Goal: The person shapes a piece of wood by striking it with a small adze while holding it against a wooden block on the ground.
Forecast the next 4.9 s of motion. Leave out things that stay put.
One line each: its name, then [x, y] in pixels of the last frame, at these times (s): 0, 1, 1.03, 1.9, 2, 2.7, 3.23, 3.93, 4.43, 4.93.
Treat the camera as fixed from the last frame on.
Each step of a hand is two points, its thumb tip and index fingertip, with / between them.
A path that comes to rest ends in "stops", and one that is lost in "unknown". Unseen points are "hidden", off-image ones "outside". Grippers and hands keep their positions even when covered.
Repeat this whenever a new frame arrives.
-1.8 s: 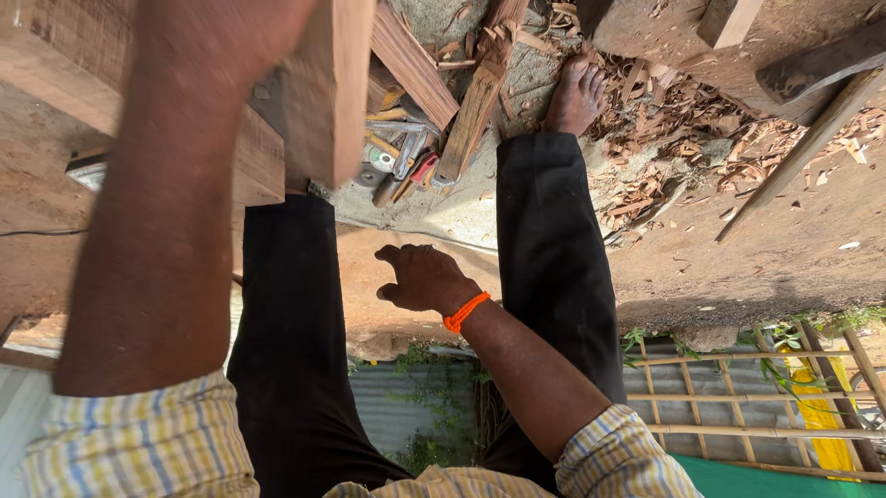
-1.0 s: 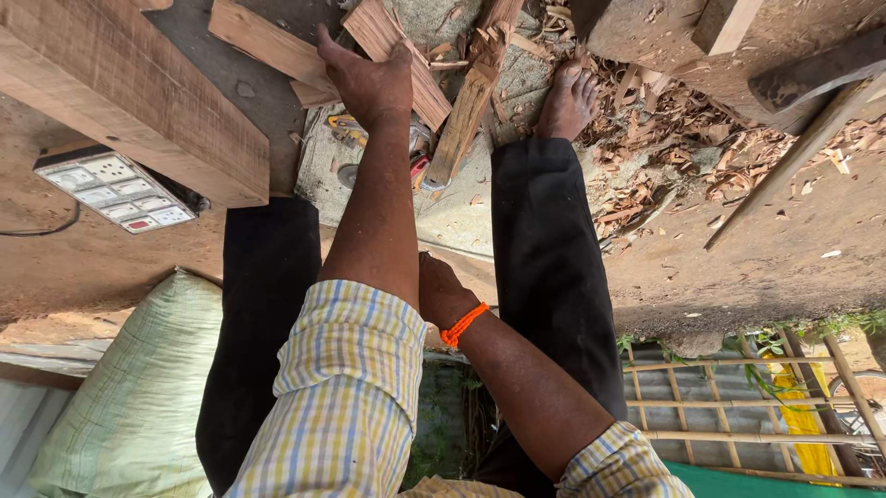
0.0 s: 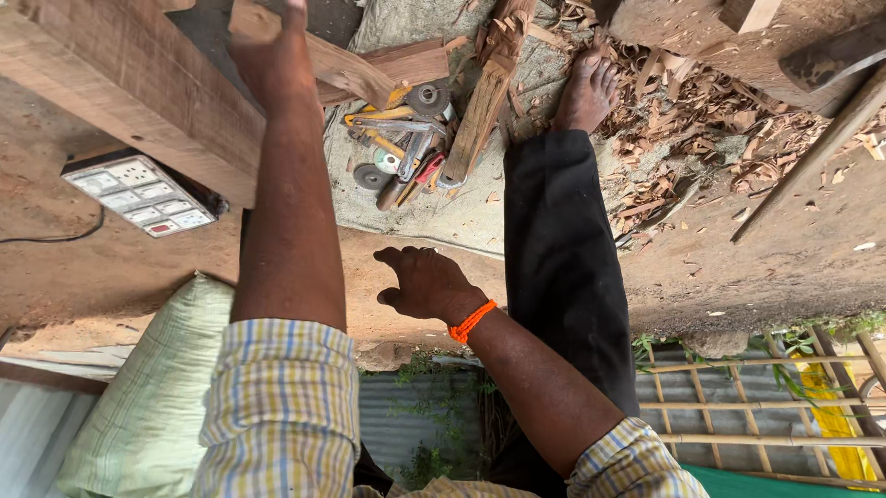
large thick wooden beam: [125, 94] [125, 94] [125, 94] [125, 94] [125, 94] [84, 99] hidden hidden hidden hidden
flat saw-marked wooden plank: [316, 55] [350, 74] [349, 76] hidden hidden hidden hidden hidden hidden hidden
rough yellowish wooden stick: [479, 113] [479, 113] [479, 113] [479, 113] [479, 113] [479, 113] [479, 113] [497, 65] [346, 3] hidden
left hand: [303, 1]/[253, 29] [368, 49]/[352, 96] [367, 54]/[351, 97] outside [113, 29]/outside [102, 103]/outside outside [513, 77]/[482, 44] [503, 6]/outside outside
right hand: [382, 299]/[382, 253] [405, 293]/[415, 271] [405, 292]/[415, 271] [380, 293]/[378, 245] [380, 293]/[377, 244] [377, 290]/[376, 244] [374, 284]/[375, 233] [398, 302]/[406, 282] [391, 306]/[386, 256] [384, 295]/[396, 268]

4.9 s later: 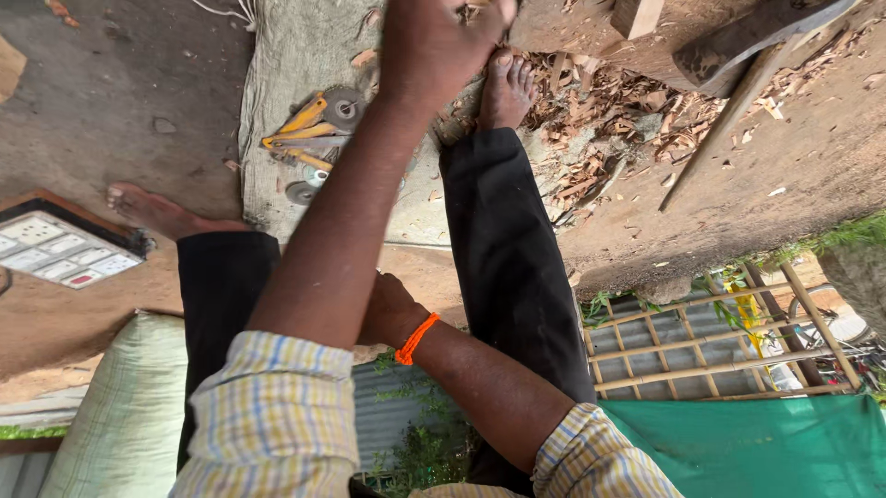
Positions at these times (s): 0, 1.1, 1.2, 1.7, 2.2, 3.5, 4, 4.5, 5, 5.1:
grey woven sack mat: [332, 83] [332, 83] [332, 83] [332, 83] hidden [475, 402] [425, 338] [377, 276] [329, 214] [329, 214]
pile of hand tools and discs: [313, 138] [313, 138] [313, 138] [313, 138] [313, 138] [515, 359] [500, 320] [486, 283] stops
left hand: [497, 7]/outside [275, 341]/[254, 314] [286, 340]/[265, 312] [251, 142]/[206, 117] unknown
right hand: [327, 327]/[336, 296] [304, 364]/[311, 327] [295, 363]/[301, 332] [310, 375]/[316, 348] [303, 372]/[309, 343] [298, 349]/[303, 325] [302, 364]/[308, 337] [313, 371]/[319, 344] outside/[388, 484] outside

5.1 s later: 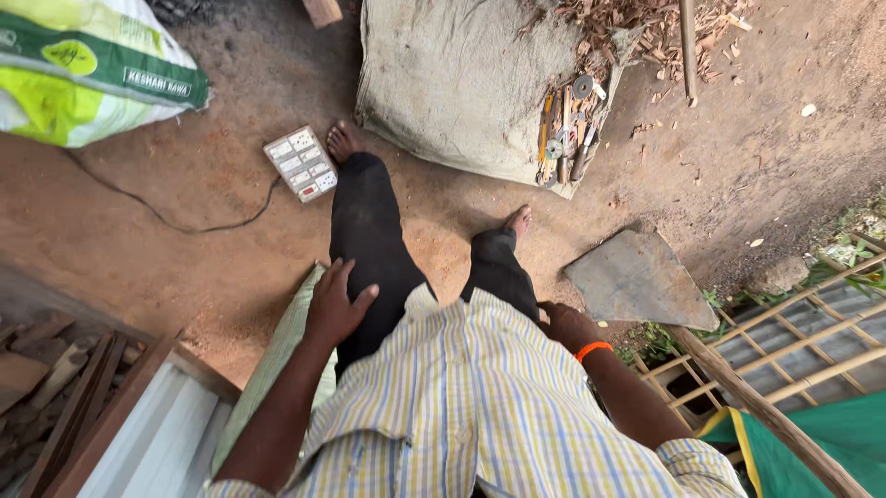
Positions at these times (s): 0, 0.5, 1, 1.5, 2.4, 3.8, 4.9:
left hand: [372, 290]/[347, 263] [328, 306]/[308, 288] [325, 377]/[308, 362] [331, 399]/[315, 384] [468, 311]/[445, 303] [521, 258]/[494, 256] [560, 168]/[551, 179]
right hand: [532, 321]/[535, 301] [528, 305]/[525, 279] [561, 288]/[569, 258] [525, 303]/[528, 270] [734, 112]/[730, 80] [665, 87]/[695, 66] outside

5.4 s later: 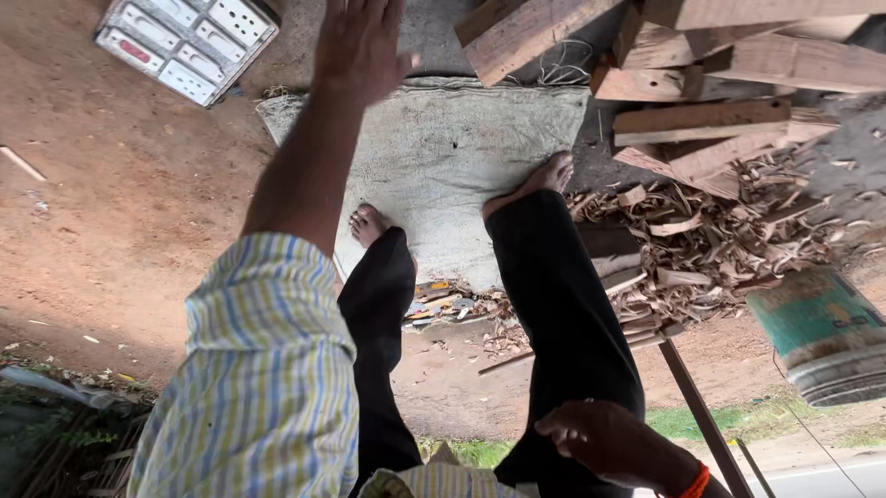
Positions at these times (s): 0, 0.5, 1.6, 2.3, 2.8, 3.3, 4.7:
adze with wooden handle: [568, 360] [568, 360] [568, 360] [568, 360] [568, 360] [568, 360] [551, 336]
flat wooden chopping block: [609, 263] [609, 263] [609, 263] [609, 263] [583, 287] [581, 275] [575, 284]
left hand: [415, 56]/outside outside outside [573, 253]/[617, 219] [550, 298]/[595, 321] [573, 270]/[608, 296] [644, 284]/[654, 264]
right hand: [566, 456]/[548, 448] [565, 164]/[549, 134] [519, 271]/[510, 275] [521, 290]/[531, 284] [555, 336]/[543, 330] [545, 328]/[533, 324] [532, 323]/[524, 334]

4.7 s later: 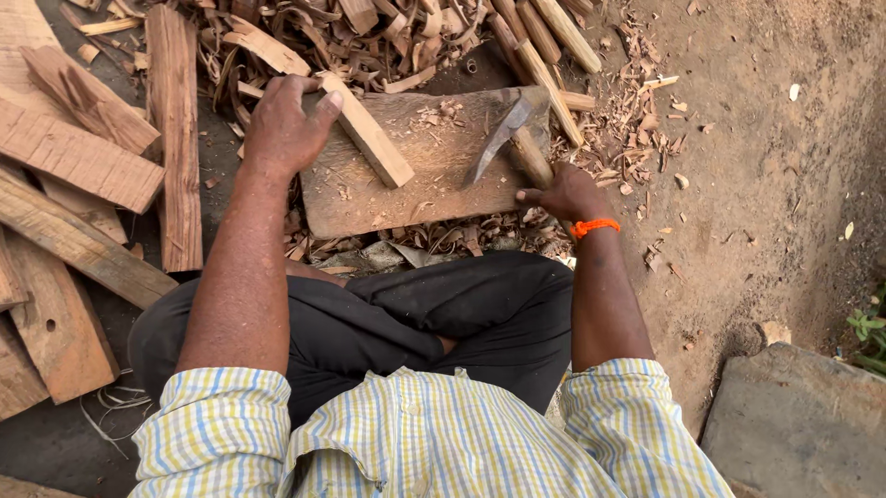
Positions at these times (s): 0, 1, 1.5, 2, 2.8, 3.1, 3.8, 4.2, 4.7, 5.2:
small pale wooden workpiece: [365, 130] [365, 130] [365, 130] [365, 130] [365, 130] [366, 127] [384, 185] [326, 187] [374, 217] [393, 218]
adze with wooden handle: [532, 160] [548, 181] [548, 181] [548, 181] [534, 240] [528, 244] stops
heap of curled wood shavings: [346, 39] outside outside [311, 22] stops
bunch of rounded wooden handles: [547, 41] [547, 41] [547, 41] [547, 41] [547, 41] [547, 41] [547, 41] [547, 41] [547, 41] [515, 40]
left hand: [337, 100]/[309, 87] [339, 44]/outside outside unknown
right hand: [519, 196]/[554, 186] [445, 18]/[479, 24] outside [478, 18]/outside [510, 254]/[546, 197] [529, 261]/[567, 213] [747, 481]/[782, 472] [552, 159]/[582, 127] [551, 13]/[551, 1] unknown

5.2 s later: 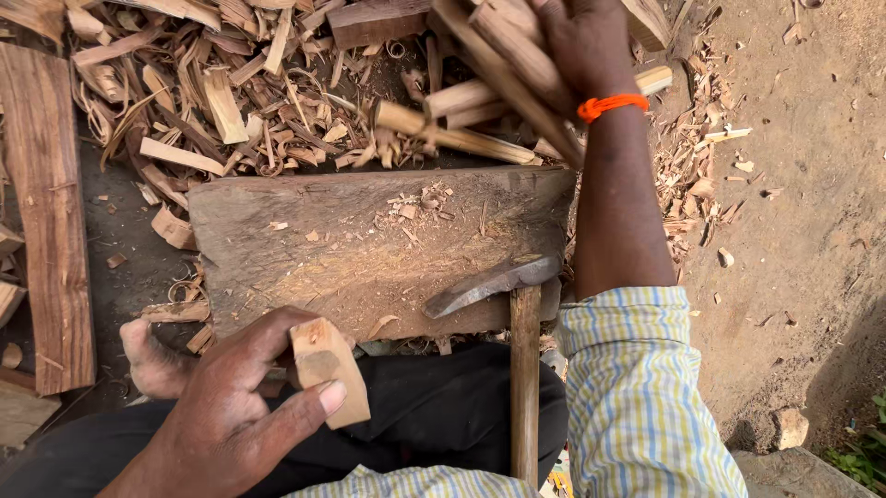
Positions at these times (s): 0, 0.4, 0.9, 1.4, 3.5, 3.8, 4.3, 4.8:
small pale wooden workpiece: [331, 371] [287, 323] [297, 252] [226, 334] [208, 346] [253, 257] [279, 253] [264, 292]
adze with wooden handle: [525, 360] [525, 360] [521, 363] [464, 400] [457, 410] [430, 434] [369, 453] [398, 469]
bunch of rounded wooden handles: [527, 92] [487, 99] stops
left hand: [330, 380]/[331, 335] [288, 356]/[258, 334] [298, 329]/[271, 260] [243, 421]/[157, 321] [55, 328]/[202, 272] [147, 216]/[271, 200] [226, 207]/[287, 201] [210, 269]/[289, 256]

